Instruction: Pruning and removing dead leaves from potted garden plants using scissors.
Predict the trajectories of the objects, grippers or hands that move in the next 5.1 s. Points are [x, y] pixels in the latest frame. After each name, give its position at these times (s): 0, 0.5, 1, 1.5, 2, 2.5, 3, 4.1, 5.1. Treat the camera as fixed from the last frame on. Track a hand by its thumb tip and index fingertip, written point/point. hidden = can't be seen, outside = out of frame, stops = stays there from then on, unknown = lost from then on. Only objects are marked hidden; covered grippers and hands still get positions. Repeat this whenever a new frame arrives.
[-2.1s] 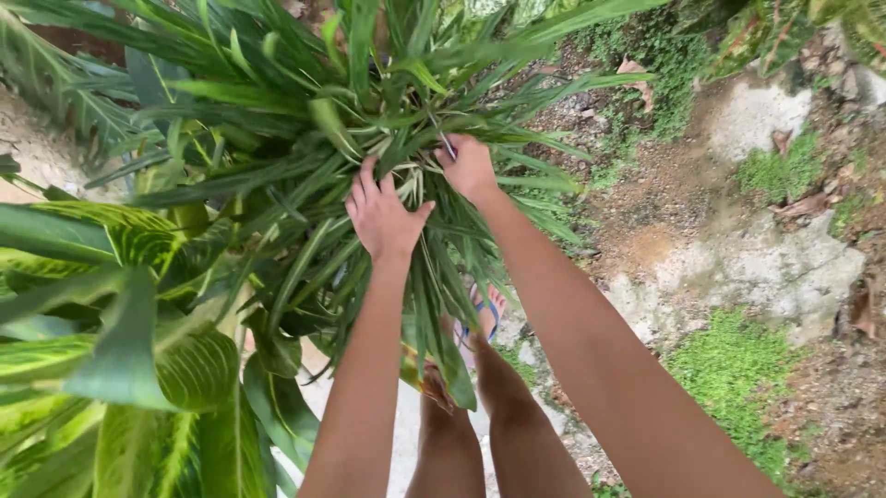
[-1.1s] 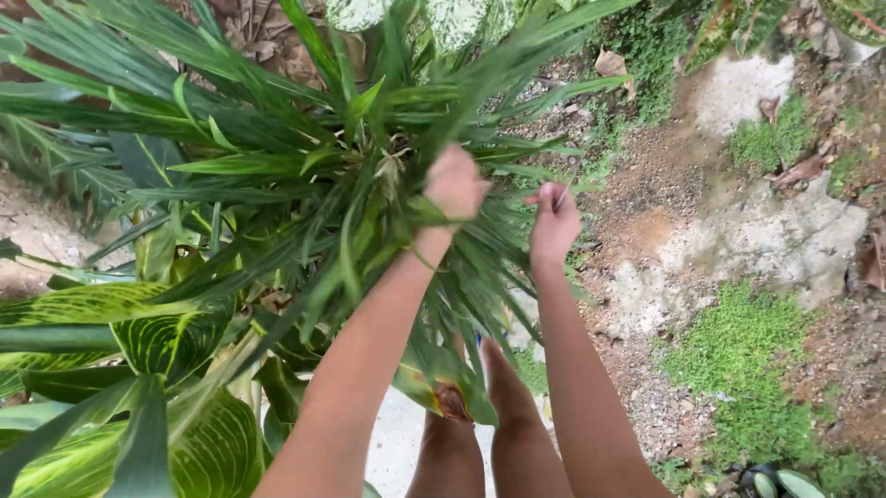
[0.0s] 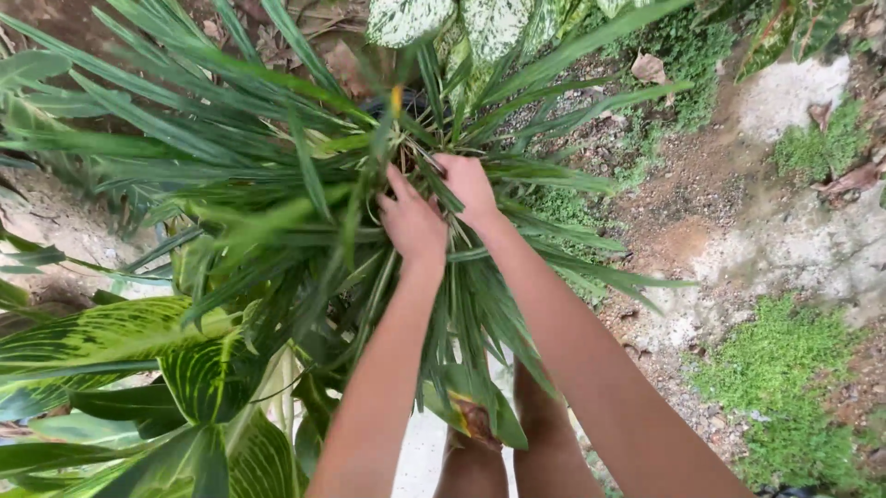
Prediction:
pink-handled scissors: [440, 169] [437, 156] [468, 202] [581, 201] [463, 158] [518, 133] [514, 130] [423, 159] [423, 112]
left hand: [427, 199]/[389, 166] [410, 211]/[388, 189] [422, 205]/[410, 181] [437, 213]/[428, 176] [444, 169]/[452, 155] [409, 160]/[413, 149] [388, 196]/[380, 189] [361, 127]/[346, 105] [381, 192]/[376, 187]
right hand: [427, 174]/[433, 171] [414, 146]/[423, 152] [445, 201]/[450, 200] [560, 171]/[552, 186] [431, 129]/[413, 127] [487, 117]/[476, 108] [461, 128]/[446, 113] [378, 125]/[405, 115] [383, 79]/[384, 98]

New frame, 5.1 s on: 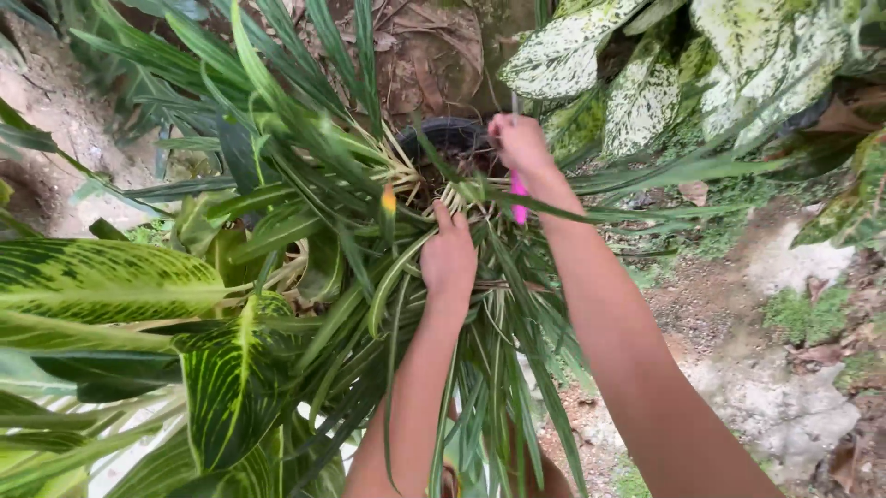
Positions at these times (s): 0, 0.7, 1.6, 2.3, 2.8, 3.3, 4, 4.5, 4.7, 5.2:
pink-handled scissors: [518, 169] [503, 262] hidden hidden [473, 114] [596, 214] [559, 152] [564, 173] [565, 182] [533, 191]
left hand: [454, 232]/[449, 224] [480, 233]/[475, 218] [466, 228]/[461, 226] [466, 228]/[460, 225] [465, 231]/[459, 226] [466, 230]/[461, 223] [465, 233]/[458, 224] [460, 238]/[455, 228] [458, 241]/[454, 236] [458, 242]/[456, 236]
right hand: [494, 123]/[487, 140] [476, 255]/[464, 235] [439, 162]/[461, 167] [449, 122]/[477, 130] [461, 114]/[466, 131] [530, 200]/[534, 197] [506, 167]/[505, 167] [512, 170]/[514, 172] [510, 187]/[512, 188] [525, 194]/[527, 204]

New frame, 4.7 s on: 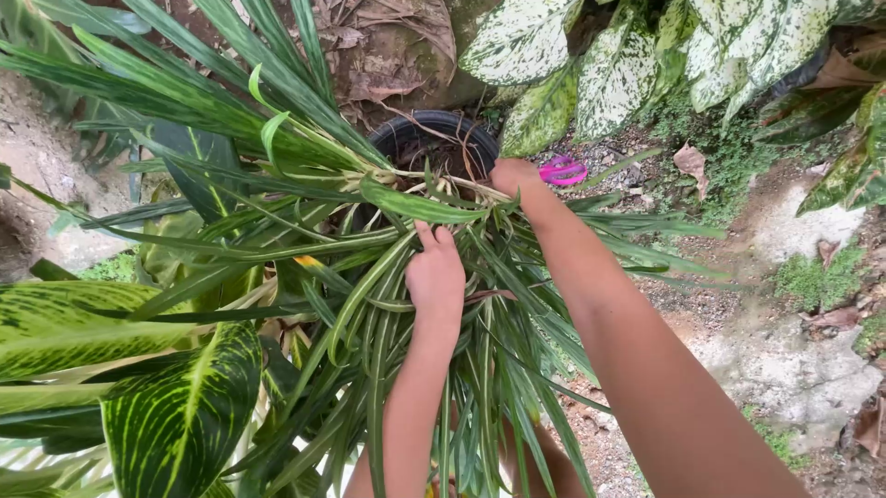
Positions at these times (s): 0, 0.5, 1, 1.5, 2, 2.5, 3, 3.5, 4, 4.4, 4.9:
pink-handled scissors: [551, 172] [518, 183] [783, 280] outside outside outside outside outside outside [586, 429] [504, 313]
bunch of dry brown leaves: hidden hidden [767, 236] outside outside outside outside [123, 491] hidden hidden hidden
left hand: [439, 250]/[435, 244] [439, 250]/[436, 244] [519, 252]/[522, 245] [565, 474]/[624, 482] outside outside outside outside/[194, 489] [480, 470]/[502, 461] [516, 350]/[522, 301] [412, 189]/[446, 161]
right hand: [494, 182]/[497, 182] [510, 187]/[514, 197] [782, 242]/[772, 252] outside outside outside outside outside [512, 453]/[509, 446] [576, 387]/[562, 387] [479, 300]/[463, 289]

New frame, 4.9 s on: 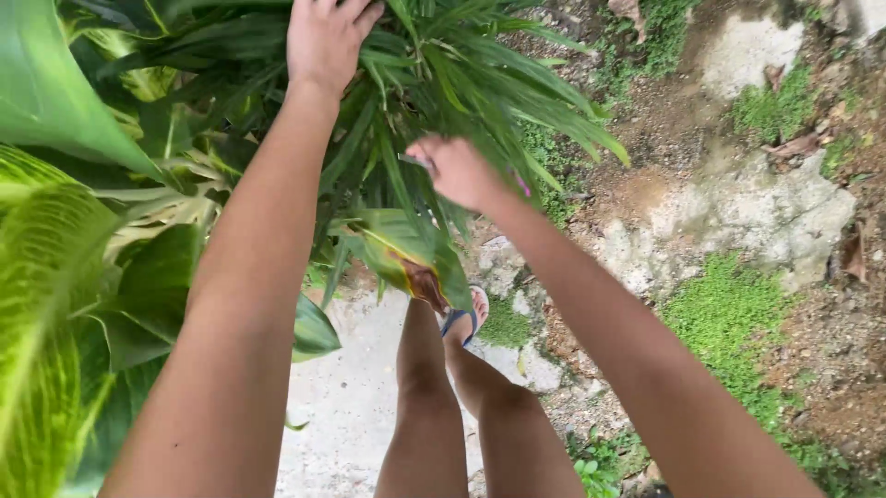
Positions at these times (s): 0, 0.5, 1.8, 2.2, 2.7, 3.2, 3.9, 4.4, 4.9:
pink-handled scissors: [464, 170] [425, 39] [443, 43] [487, 60] [496, 67] [522, 62] [504, 166] [491, 137] [478, 111]
left hand: [345, 40]/outside [405, 127]/[423, 124] [387, 113]/[383, 98] [387, 116]/[386, 105] [387, 142]/[397, 133] [388, 154]/[392, 150] [356, 76]/[366, 78] unknown
right hand: [435, 159]/[415, 148] [411, 45]/[407, 44] [430, 74]/[415, 44] [435, 77]/[427, 41] [435, 75]/[430, 51] [446, 103]/[438, 46] [457, 186]/[436, 172] [431, 75]/[427, 58] [422, 121]/[412, 108]

